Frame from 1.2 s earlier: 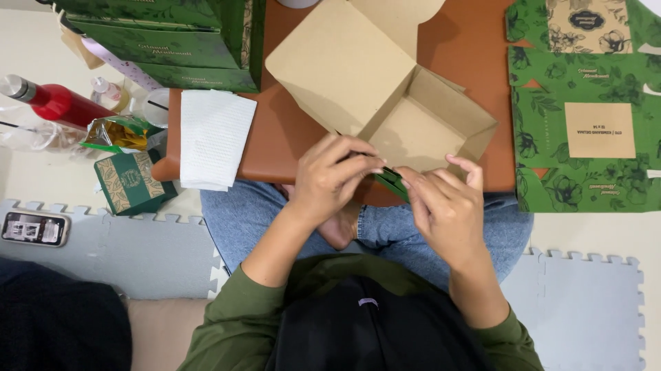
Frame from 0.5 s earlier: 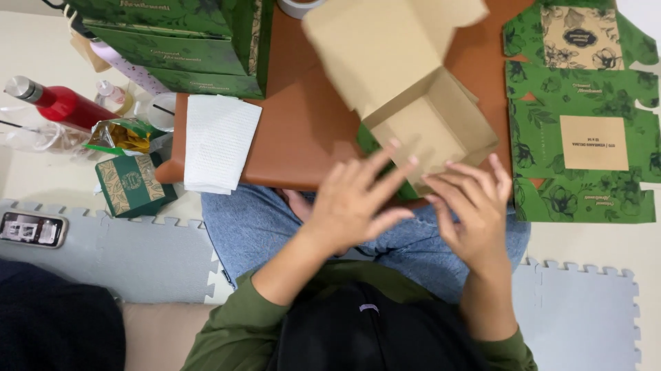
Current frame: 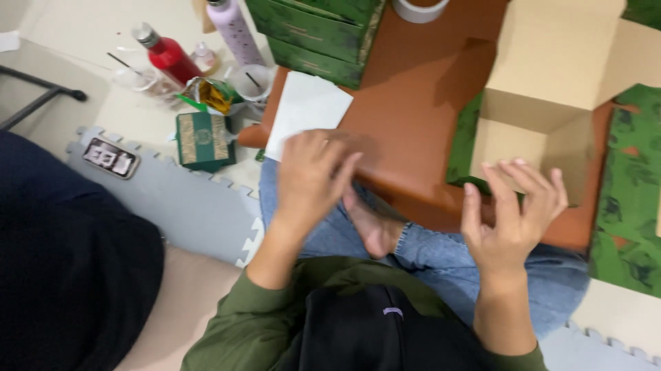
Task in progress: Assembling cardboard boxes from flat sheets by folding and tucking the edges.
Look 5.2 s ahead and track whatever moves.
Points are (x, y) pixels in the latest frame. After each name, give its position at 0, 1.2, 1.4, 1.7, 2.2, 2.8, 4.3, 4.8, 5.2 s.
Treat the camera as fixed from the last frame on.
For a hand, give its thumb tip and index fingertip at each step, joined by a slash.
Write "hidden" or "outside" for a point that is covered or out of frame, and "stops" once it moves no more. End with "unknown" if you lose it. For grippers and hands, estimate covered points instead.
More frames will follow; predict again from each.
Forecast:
green and kraft floral cardboard box: (527, 139) (530, 126) stops
white paper sheet: (308, 113) (491, 146) (547, 130) (502, 144) (503, 142) (551, 138) hidden hidden hidden
left hand: (359, 158)/(354, 141) (419, 139)/(439, 106) (494, 111)/(510, 96) (470, 105)/(479, 121) (472, 109)/(474, 116) (522, 59)/outside (484, 152)/(493, 136) (475, 150)/(482, 146) (473, 144)/(467, 144)
right hand: (468, 182)/(477, 166) (524, 165)/(550, 134) (579, 156)/(583, 125) (520, 140)/(533, 147) (526, 126)/(538, 133) (657, 122)/outside (574, 183)/(591, 168) (577, 186)/(584, 176) (563, 190)/(571, 179)

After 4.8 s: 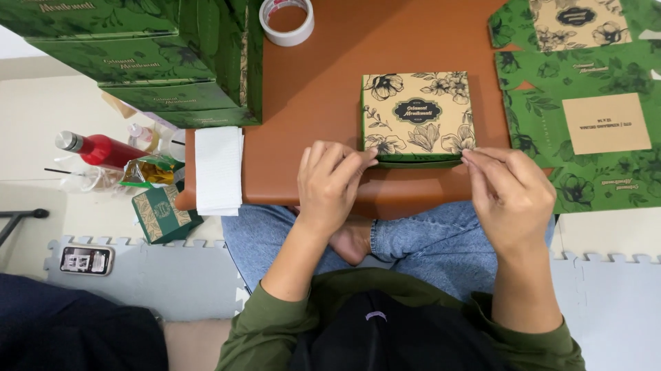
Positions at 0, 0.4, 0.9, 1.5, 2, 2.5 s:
green and kraft floral cardboard box: (416, 116) (415, 117) (417, 94) (339, 17) (296, 15) (307, 13)
white tape roll: (286, 20) (286, 20) (291, 18) (285, 102) (287, 96) (296, 85)
left hand: (369, 157)/(371, 151) (367, 151)/(363, 152) (301, 56)/(301, 35) (300, 131)/(298, 109) (302, 128)/(300, 103) (302, 119)/(298, 88)
right hand: (472, 158)/(471, 148) (466, 164)/(465, 152) (464, 135)/(463, 124) (388, 43)/(381, 30) (348, 38)/(338, 24) (352, 70)/(359, 8)

